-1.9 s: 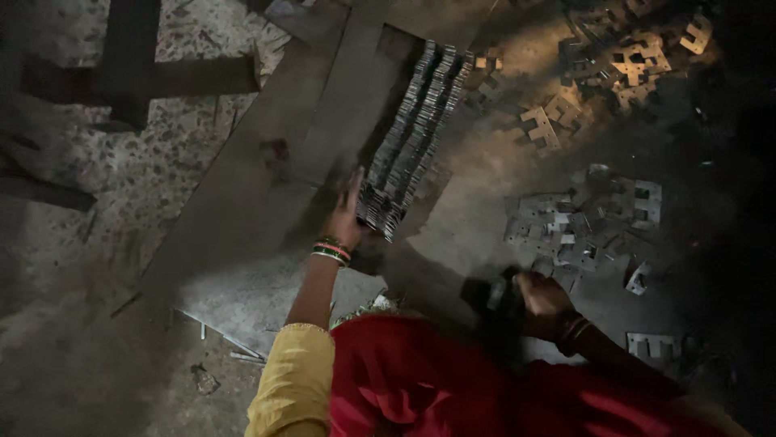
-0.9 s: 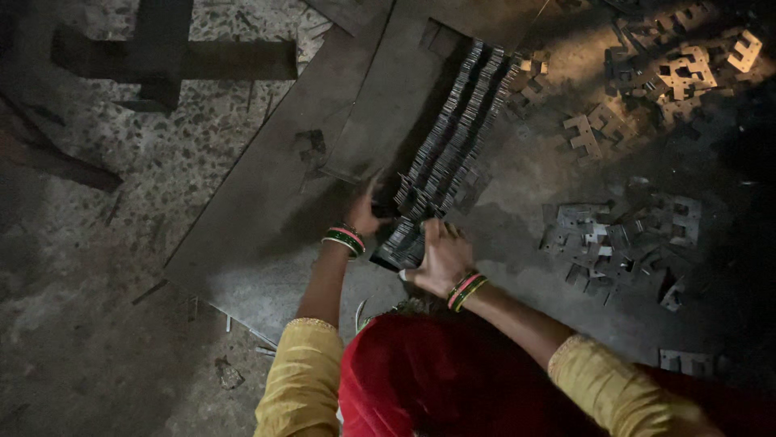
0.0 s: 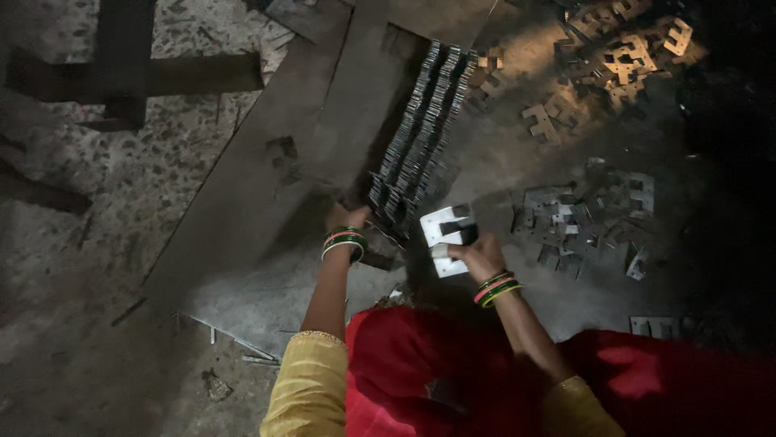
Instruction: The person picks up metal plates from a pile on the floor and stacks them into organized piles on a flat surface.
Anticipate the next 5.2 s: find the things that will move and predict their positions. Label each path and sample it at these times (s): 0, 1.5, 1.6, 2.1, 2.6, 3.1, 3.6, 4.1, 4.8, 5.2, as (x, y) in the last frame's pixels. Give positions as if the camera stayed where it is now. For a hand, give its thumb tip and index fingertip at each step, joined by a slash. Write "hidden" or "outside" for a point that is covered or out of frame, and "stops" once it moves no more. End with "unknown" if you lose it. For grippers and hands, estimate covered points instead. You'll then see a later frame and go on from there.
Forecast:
small stack of E-shaped metal plates: (449, 239) (393, 242) (394, 244) (392, 245) (392, 245) (391, 248) (399, 246) (400, 243) (394, 238) (389, 244)
long row of stacked metal plates: (421, 134) (421, 134) (421, 134) (421, 134) (421, 134) (421, 134) (421, 134) (449, 120) (435, 113) (425, 128)
left hand: (370, 212)/(341, 205) (361, 185)/(359, 184) (367, 173)/(363, 176) (373, 193)/(378, 192) (379, 199)/(379, 193) (374, 213)/(374, 198) (381, 220)/(375, 206) (382, 171)/(381, 168) (365, 206)/(367, 199) (356, 197)/(363, 188)
right hand: (444, 249)/(451, 244) (439, 215)/(464, 207) (441, 207)/(462, 197) (420, 213)/(449, 202) (409, 215)/(440, 200) (413, 228)/(438, 211) (381, 271)/(422, 217) (447, 189)/(473, 179) (407, 268)/(429, 228) (412, 265)/(402, 239)

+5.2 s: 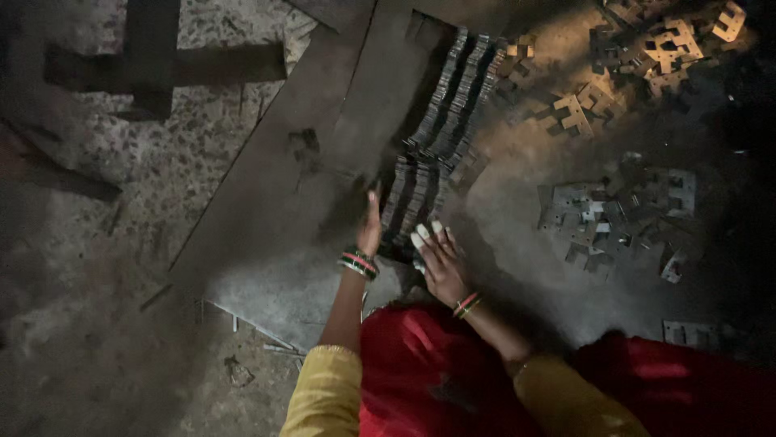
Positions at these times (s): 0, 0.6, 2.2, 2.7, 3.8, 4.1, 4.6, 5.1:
small stack of E-shaped metal plates: (401, 240) (403, 238) (409, 233) (412, 221) stops
long row of stacked metal plates: (441, 124) (448, 119) (444, 114) (463, 113) (475, 112) stops
loose bunch of E-shaped metal plates: hidden hidden hidden hidden (570, 228) (542, 251) (531, 247) (525, 255)
left hand: (369, 194)/(375, 184) (373, 167)/(373, 161) (378, 189)/(382, 175) (401, 180)/(383, 169) (555, 247)/(571, 232) (505, 274)/(531, 260) (535, 268)/(522, 241) (521, 232)/(531, 250)
right hand: (426, 264)/(416, 237) (425, 269)/(435, 230) (423, 262)/(417, 235) (450, 220)/(452, 178) (630, 268)/(632, 268) (642, 262)/(649, 259) (644, 240)/(654, 244) (646, 258)/(640, 227)

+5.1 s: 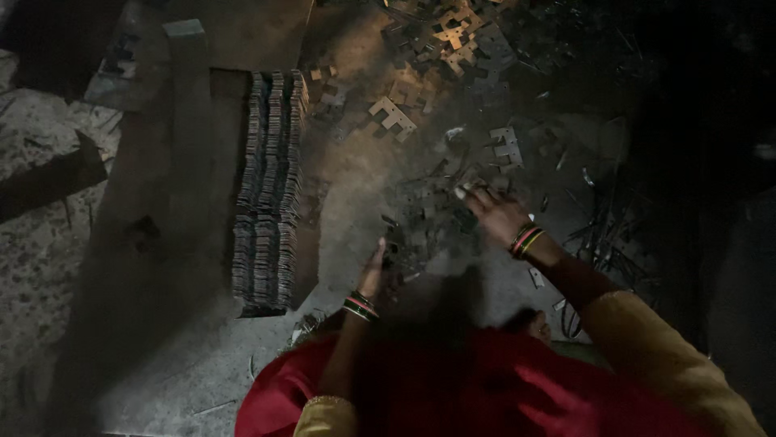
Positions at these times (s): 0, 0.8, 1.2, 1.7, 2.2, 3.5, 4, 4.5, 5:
left hand: (381, 242)/(401, 252) (364, 251)/(394, 247) (358, 255)/(389, 247) (361, 257)/(387, 252) (381, 259)/(392, 257) (384, 265)/(378, 256) (387, 268)/(385, 264) (387, 268)/(382, 262) (378, 265)/(376, 258)
right hand: (483, 219)/(465, 196) (493, 221)/(477, 201) (485, 220)/(470, 196) (492, 229)/(474, 208) (411, 232)/(417, 219) (410, 215)/(431, 197) (427, 209)/(451, 208) (427, 203)/(442, 197) (434, 251)/(451, 252)

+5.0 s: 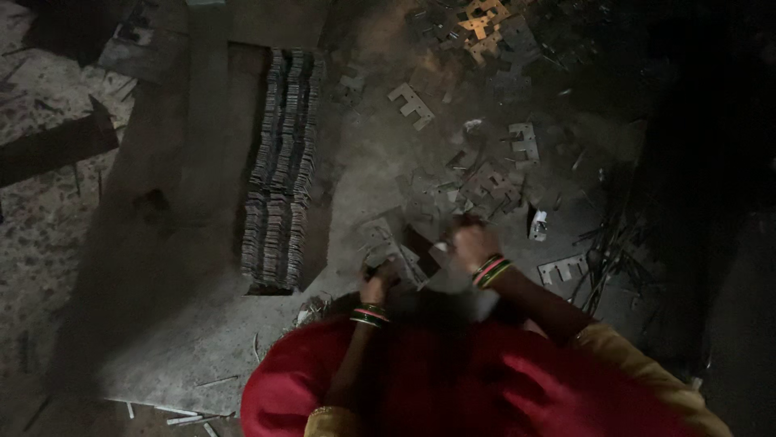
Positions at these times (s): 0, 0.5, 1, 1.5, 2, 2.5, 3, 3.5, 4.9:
loose bunch of E-shaped metal plates: (395, 251) (403, 254) (409, 261) (405, 259) (401, 257) (395, 258) stops
left hand: (386, 259)/(383, 251) (397, 257)/(391, 249) (406, 262)/(391, 253) (399, 258)/(391, 248) (403, 261)/(380, 252) (403, 260)/(382, 252) (404, 266)/(396, 260) (396, 265)/(388, 260) (394, 265)/(389, 263)
right hand: (444, 249)/(461, 252) (499, 225)/(501, 212) (461, 219)/(468, 209) (456, 239)/(462, 232) (466, 247)/(460, 220) (470, 231)/(463, 204) (441, 218)/(426, 190) (452, 210)/(442, 198) (437, 225)/(436, 208)

